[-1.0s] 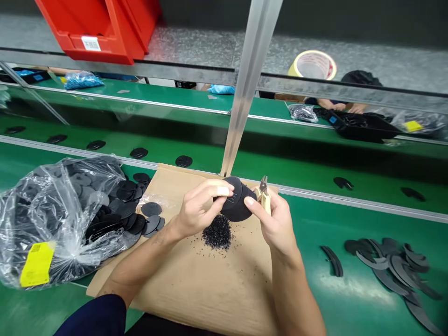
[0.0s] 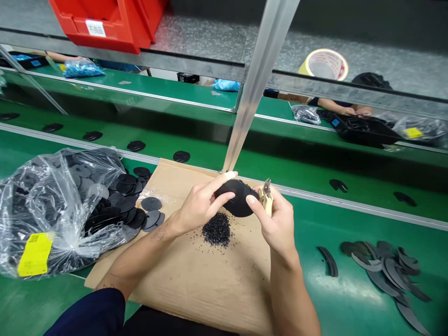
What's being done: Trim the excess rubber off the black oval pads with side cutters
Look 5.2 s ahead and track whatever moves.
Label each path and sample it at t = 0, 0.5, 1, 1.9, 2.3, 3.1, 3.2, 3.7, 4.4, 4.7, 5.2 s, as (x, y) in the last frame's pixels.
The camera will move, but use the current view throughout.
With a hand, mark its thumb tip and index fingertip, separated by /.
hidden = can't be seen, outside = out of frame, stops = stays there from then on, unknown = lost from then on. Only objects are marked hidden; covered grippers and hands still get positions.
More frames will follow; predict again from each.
side cutters with cream handles: (267, 196) (269, 199) (259, 204) (258, 216) (260, 218) (270, 212) (268, 209) (255, 209) (253, 208) (259, 217) (278, 224)
black curved piece with prong: (239, 211) (240, 210) (236, 202) (231, 208) (234, 210) (227, 201) (227, 202) (228, 206) (226, 212) (223, 198) (232, 203)
black oval pad: (235, 197) (235, 196) (234, 200) (230, 212) (233, 215) (229, 206) (228, 206) (228, 211) (228, 215) (227, 206) (236, 207)
left hand: (232, 192)/(238, 173) (233, 192)/(235, 173) (233, 201)/(240, 196) (235, 210)/(239, 202) (236, 211)/(241, 203) (233, 209)/(240, 194) (233, 209)/(238, 196) (235, 213)/(238, 204) (231, 217)/(239, 208) (231, 208)/(230, 195) (225, 200)/(236, 199)
right hand: (248, 192)/(253, 198) (248, 192)/(252, 197) (243, 199)/(244, 198) (242, 207)/(239, 209) (245, 207)/(241, 212) (251, 206)/(250, 203) (256, 203)/(252, 199) (253, 201)/(245, 199) (255, 201)/(248, 199) (246, 215)/(247, 211) (259, 211)/(255, 210)

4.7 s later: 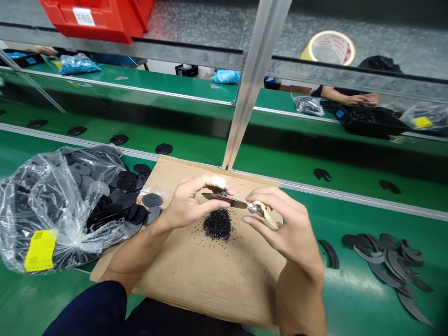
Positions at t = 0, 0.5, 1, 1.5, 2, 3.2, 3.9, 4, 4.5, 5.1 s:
side cutters with cream handles: (259, 211) (279, 217) (255, 203) (258, 205) (256, 205) (253, 211) (251, 229) (242, 232) (252, 235) (256, 228)
black curved piece with prong: (221, 192) (231, 197) (231, 201) (232, 204) (229, 204) (219, 206) (196, 155) (187, 154) stops
black oval pad: (226, 200) (235, 200) (234, 206) (235, 209) (233, 211) (219, 210) (196, 155) (187, 152) stops
black curved piece with prong: (322, 174) (322, 174) (322, 174) (322, 174) (322, 174) (322, 174) (322, 174) (322, 174) (322, 174) (309, 180)
left hand: (231, 202)/(229, 189) (225, 195)/(236, 194) (230, 202)/(235, 196) (231, 203)/(237, 199) (229, 209)/(240, 199) (232, 199)/(233, 201) (207, 156)/(201, 158) (212, 165)/(206, 168) (303, 189)/(302, 189) (310, 179)/(308, 182)
right hand: (246, 209)/(247, 205) (260, 205)/(255, 203) (260, 193)/(248, 193) (258, 191)/(251, 193) (259, 195)/(250, 198) (260, 202)/(250, 205) (265, 223)/(254, 222) (256, 227)/(251, 227) (265, 231)/(257, 229) (266, 227)/(263, 222)

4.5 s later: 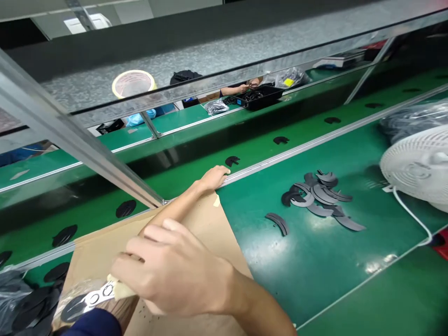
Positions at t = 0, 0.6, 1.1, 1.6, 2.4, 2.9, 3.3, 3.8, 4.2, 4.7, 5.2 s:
side cutters with cream handles: (111, 291) (123, 275) (126, 227) (108, 244) (118, 230) (131, 212) (133, 214) (128, 221) (121, 235) (120, 253) (112, 272)
black curved piece with prong: (232, 161) (225, 166) (101, 254) (80, 272) (88, 264) (110, 257) (112, 256) (106, 257) (83, 249) (78, 264) (70, 274)
black oval pad: hidden hidden hidden (67, 319) (56, 277) (109, 241) (113, 239) (107, 241) (97, 248) (89, 265) (81, 276)
left hand: (227, 176)/(229, 176) (225, 165)/(227, 168) (106, 248)/(106, 246) (68, 306)/(73, 302) (35, 289)/(43, 275) (94, 245)/(95, 243) (93, 238)/(103, 223) (101, 241)/(112, 221) (97, 248)/(104, 234) (91, 259)/(82, 243) (88, 272)/(81, 255)
right hand: (133, 270)/(131, 272) (141, 262)/(138, 258) (110, 235)/(109, 226) (86, 255)/(93, 248) (88, 246)/(114, 238) (100, 232)/(132, 223) (102, 233)/(131, 225) (96, 237)/(123, 229) (105, 239)/(108, 237) (115, 245)/(97, 256) (111, 251)/(99, 266)

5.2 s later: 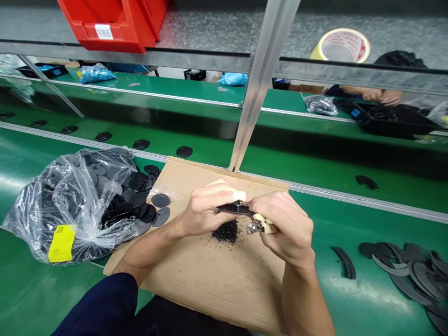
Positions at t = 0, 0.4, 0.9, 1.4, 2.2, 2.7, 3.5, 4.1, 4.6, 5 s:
side cutters with cream handles: (259, 225) (259, 226) (264, 226) (265, 227) (269, 229) (270, 224) (284, 194) (282, 196) (284, 221) (279, 226)
black curved piece with prong: (237, 207) (238, 209) (238, 207) (236, 207) (237, 209) (236, 217) (235, 202) (232, 205) (234, 203) (234, 208)
black oval pad: (236, 211) (236, 213) (237, 211) (235, 211) (235, 213) (230, 225) (255, 205) (265, 197) (268, 223) (266, 227)
left hand: (249, 214)/(252, 200) (248, 213)/(254, 203) (248, 214)/(254, 200) (249, 213)/(253, 202) (247, 222)/(256, 202) (243, 216)/(240, 215) (244, 203)/(254, 195) (243, 195)/(242, 200) (244, 200)/(247, 196) (244, 197)/(249, 191)
right hand: (256, 207)/(248, 213) (258, 209)/(248, 214) (255, 209)/(251, 214) (256, 211)/(250, 214) (254, 212)/(249, 214) (252, 214)/(249, 217) (261, 190)/(259, 193) (262, 187)/(272, 198) (266, 219)/(273, 225) (262, 221)/(267, 225)

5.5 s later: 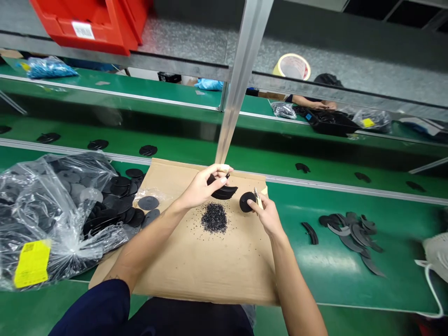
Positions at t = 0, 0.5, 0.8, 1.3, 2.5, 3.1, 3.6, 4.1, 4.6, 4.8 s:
side cutters with cream handles: (258, 200) (267, 172) (275, 178) (291, 178) (349, 192) (332, 201) (300, 192) (292, 189) (261, 184) (259, 181)
black curved piece with prong: (223, 189) (201, 142) (203, 34) (209, 60) stops
black oval pad: (248, 202) (253, 174) (262, 178) (275, 175) (314, 184) (332, 197) (300, 186) (264, 195) (235, 185) (232, 181)
black curved piece with prong: (302, 167) (302, 167) (302, 167) (302, 167) (302, 167) (302, 167) (289, 174) (258, 182) (238, 175) (233, 192)
left hand: (229, 176)/(232, 172) (204, 140)/(205, 136) (205, 41)/(208, 35) (191, 47)/(192, 48) (273, 169)/(271, 156) (287, 179)/(290, 178) (287, 174)/(288, 177) (254, 185)/(246, 180) (231, 173)/(238, 169) (231, 171)/(231, 167)
right hand: (246, 196)/(249, 200) (255, 168)/(255, 174) (263, 174)/(261, 178) (277, 170)/(271, 172) (336, 184)/(328, 167) (347, 196)/(323, 177) (298, 187)/(312, 164) (274, 186)/(274, 190) (243, 179)/(246, 181) (237, 180)/(242, 169)

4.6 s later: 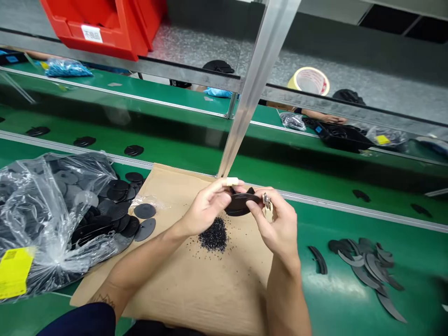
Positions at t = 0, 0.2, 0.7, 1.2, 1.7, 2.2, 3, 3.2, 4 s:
side cutters with cream handles: (267, 207) (265, 203) (268, 200) (268, 203) (266, 224) (266, 232) (276, 227) (266, 215) (253, 215)
black oval pad: (238, 205) (234, 199) (235, 197) (236, 197) (235, 215) (232, 220) (232, 216) (230, 217) (228, 214)
black curved piece with prong: (242, 193) (235, 212) (240, 211) (241, 207) (234, 210) (231, 214) (231, 210) stops
left hand: (234, 192)/(242, 187) (234, 189)/(235, 183) (232, 188)/(230, 184) (235, 194)/(239, 183) (242, 216)/(246, 203) (242, 222)/(246, 208) (242, 219)/(246, 206) (243, 222)/(245, 208) (238, 220)/(241, 208)
right hand: (247, 198)/(250, 200) (240, 199)/(247, 187) (247, 192)/(245, 186) (246, 194)/(248, 193) (245, 212)/(245, 213) (247, 215)/(243, 215) (250, 215)/(250, 211) (252, 209)/(250, 202) (253, 205)/(245, 208)

